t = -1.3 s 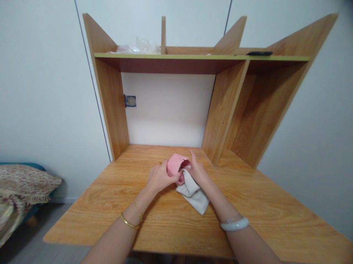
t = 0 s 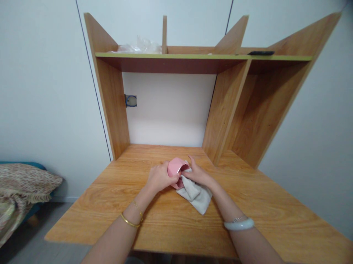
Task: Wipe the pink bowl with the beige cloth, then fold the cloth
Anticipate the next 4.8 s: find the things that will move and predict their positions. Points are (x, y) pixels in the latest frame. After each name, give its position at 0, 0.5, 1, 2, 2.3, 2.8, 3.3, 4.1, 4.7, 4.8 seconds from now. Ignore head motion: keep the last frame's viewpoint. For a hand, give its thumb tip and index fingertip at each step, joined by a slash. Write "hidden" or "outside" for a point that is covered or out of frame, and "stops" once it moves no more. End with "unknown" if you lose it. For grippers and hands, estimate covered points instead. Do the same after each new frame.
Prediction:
pink bowl: (177, 170) (177, 170) (177, 170) (177, 166) (179, 160) (179, 159) (178, 163) (179, 170) (178, 162) (180, 160)
left hand: (179, 174)/(171, 169) (179, 173)/(170, 169) (180, 174)/(171, 168) (175, 166)/(167, 154) (182, 172)/(168, 153) (182, 172)/(173, 162) (180, 172)/(172, 161) (180, 177)/(175, 162) (172, 162)/(163, 151) (175, 164)/(166, 153)
right hand: (180, 173)/(187, 155) (183, 175)/(188, 157) (178, 176)/(184, 157) (185, 164)/(190, 151) (187, 164)/(192, 152) (180, 164)/(188, 154) (179, 168)/(189, 153) (183, 170)/(186, 151) (185, 164)/(190, 151) (187, 163)/(193, 151)

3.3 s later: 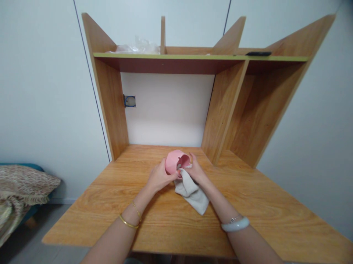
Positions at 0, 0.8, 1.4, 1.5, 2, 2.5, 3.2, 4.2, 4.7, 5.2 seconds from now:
pink bowl: (177, 163) (177, 170) (177, 162) (179, 160) (178, 162) (177, 168) (177, 170) (176, 172) (178, 160) (175, 164)
left hand: (179, 172)/(170, 161) (179, 177)/(174, 162) (171, 162)/(162, 151) (174, 164)/(164, 153) (179, 172)/(169, 159) (177, 172)/(169, 164) (177, 172)/(170, 165) (178, 173)/(171, 165) (182, 171)/(167, 154) (176, 168)/(167, 163)
right hand: (178, 168)/(187, 153) (182, 170)/(185, 151) (184, 164)/(189, 151) (186, 163)/(191, 151) (177, 169)/(186, 153) (183, 167)/(190, 150) (181, 167)/(189, 150) (182, 167)/(185, 150) (186, 162)/(191, 149) (176, 169)/(185, 155)

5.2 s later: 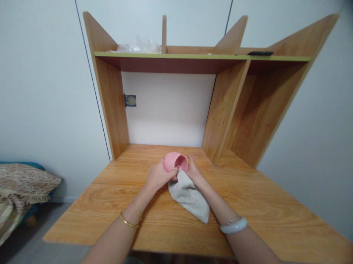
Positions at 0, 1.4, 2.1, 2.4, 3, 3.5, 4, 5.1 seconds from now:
pink bowl: (176, 164) (165, 159) (175, 161) (200, 157) (217, 168) stops
beige cloth: (189, 195) (191, 193) (191, 193) (191, 193) (191, 193) (191, 193) (192, 192) (182, 192)
left hand: (177, 168)/(167, 163) (162, 158)/(161, 162) (170, 159)/(171, 165) (181, 170)/(180, 167) (176, 175)/(178, 176) (176, 175)/(178, 175) (175, 181)/(184, 175) (151, 161)/(156, 162)

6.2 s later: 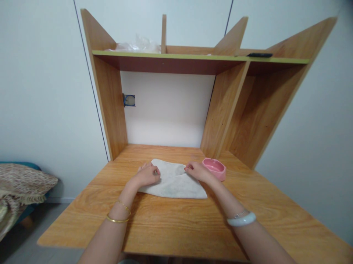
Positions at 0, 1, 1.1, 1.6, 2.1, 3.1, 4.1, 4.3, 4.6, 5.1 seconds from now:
beige cloth: (173, 180) (177, 159) (177, 154) (168, 161) (165, 156) (163, 183) (161, 178) (161, 178) (160, 179) (151, 179)
left hand: (159, 178)/(159, 177) (149, 155)/(147, 158) (147, 147)/(145, 149) (137, 136)/(137, 137) unknown
right hand: (187, 169)/(186, 170) (201, 138)/(203, 140) (204, 133)/(206, 135) (204, 137)/(208, 139) (197, 132)/(202, 131) (193, 171)/(191, 173) (191, 171)/(191, 174) (187, 173)/(188, 179) (188, 176)/(188, 177) (155, 159)/(157, 163)

